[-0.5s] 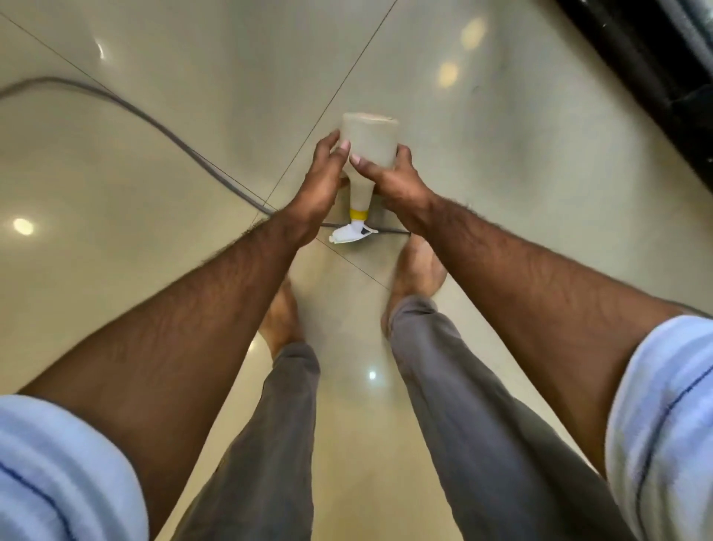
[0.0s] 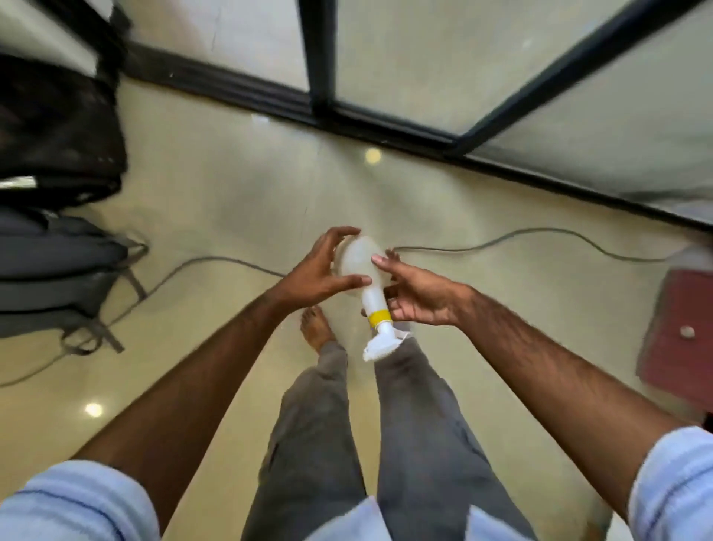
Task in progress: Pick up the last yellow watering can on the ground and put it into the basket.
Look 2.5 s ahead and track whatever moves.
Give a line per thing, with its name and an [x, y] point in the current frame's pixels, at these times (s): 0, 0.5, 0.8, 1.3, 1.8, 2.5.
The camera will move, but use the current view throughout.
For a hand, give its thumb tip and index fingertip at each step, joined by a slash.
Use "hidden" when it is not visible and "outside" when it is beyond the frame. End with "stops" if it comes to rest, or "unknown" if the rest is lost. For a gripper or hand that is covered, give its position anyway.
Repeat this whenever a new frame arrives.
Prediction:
translucent spray bottle with yellow collar and white nozzle: [367, 286] outside outside outside outside outside
left hand: [371, 278]/[359, 235] outside outside outside outside outside
right hand: [372, 262]/[362, 281] outside outside outside outside outside

